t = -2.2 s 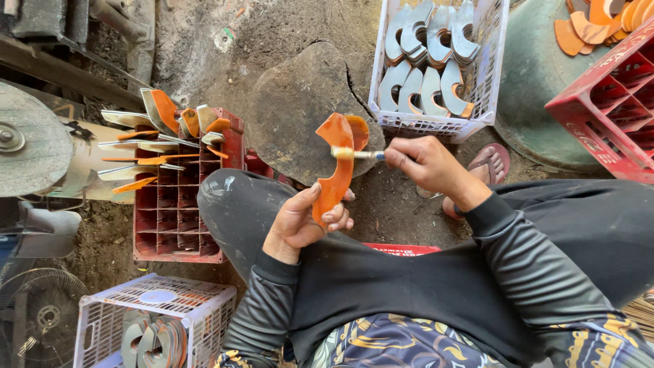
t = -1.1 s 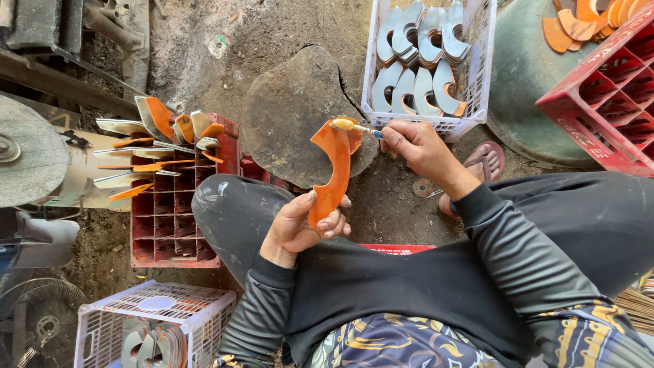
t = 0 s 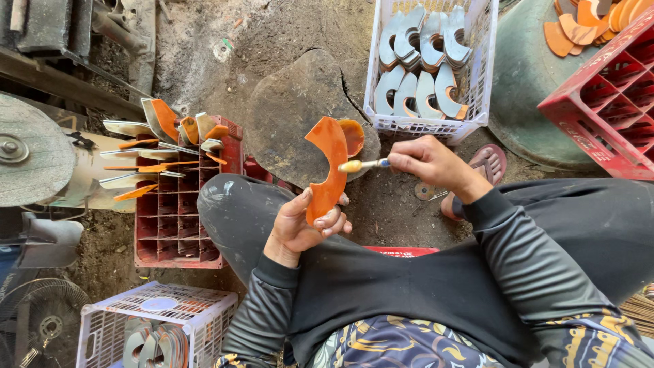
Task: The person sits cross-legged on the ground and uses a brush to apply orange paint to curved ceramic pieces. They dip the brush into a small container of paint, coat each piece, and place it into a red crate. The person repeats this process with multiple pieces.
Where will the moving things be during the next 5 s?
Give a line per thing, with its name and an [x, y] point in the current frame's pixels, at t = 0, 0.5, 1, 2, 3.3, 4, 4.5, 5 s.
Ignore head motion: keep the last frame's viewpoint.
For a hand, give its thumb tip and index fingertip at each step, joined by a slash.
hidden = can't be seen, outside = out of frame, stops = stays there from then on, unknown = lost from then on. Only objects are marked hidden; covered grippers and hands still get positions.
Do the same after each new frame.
curved orange piece: [336, 170] [345, 172] [345, 171] [347, 170] hidden hidden [153, 191] [155, 191]
blue and white toothbrush: [381, 164] [391, 120] [379, 134] [376, 134] [385, 122] [384, 132] stops
left hand: [307, 188]/[343, 200] [312, 193]/[347, 206] [311, 191]/[347, 203] [318, 194]/[351, 204] [137, 202]/[140, 201] [165, 177]/[141, 190] [141, 190]/[123, 198] [154, 198]/[144, 188]
right hand: [392, 157]/[400, 166] [401, 122]/[402, 140] [393, 135]/[395, 143] [391, 132]/[394, 140] [394, 125]/[397, 134] [393, 134]/[394, 138] stops

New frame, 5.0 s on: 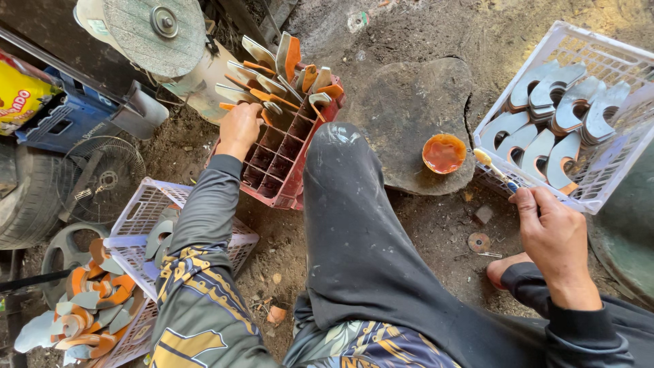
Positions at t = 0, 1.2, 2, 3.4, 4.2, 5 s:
blue and white toothbrush: [510, 184] [509, 185] [507, 184] [504, 184] [502, 185] [539, 176]
left hand: [262, 121]/[259, 109] [266, 119]/[264, 106] [267, 120]/[263, 106] [273, 118]/[272, 117] [276, 113]/[269, 113] [313, 136]/[309, 130]
right hand: [520, 189]/[517, 195] [519, 192]/[518, 196] [518, 191]/[519, 195] [513, 192]/[515, 198] [511, 191]/[514, 197] [542, 184]/[534, 181]

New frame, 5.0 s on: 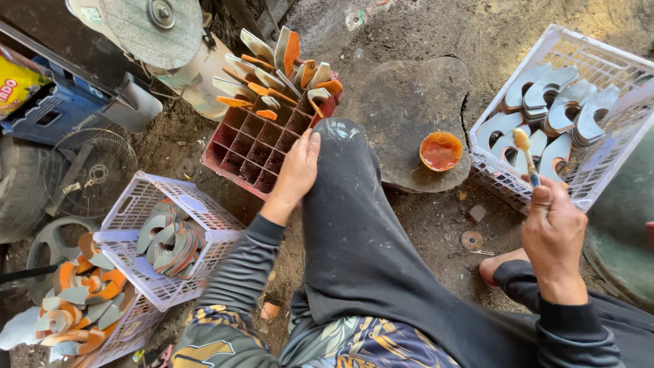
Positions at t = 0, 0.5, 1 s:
left hand: [313, 135]/[308, 129] [354, 187]/[313, 159] [281, 128]/[251, 116]
right hand: [537, 183]/[529, 181] [532, 185]/[542, 184] [533, 187]/[545, 186]

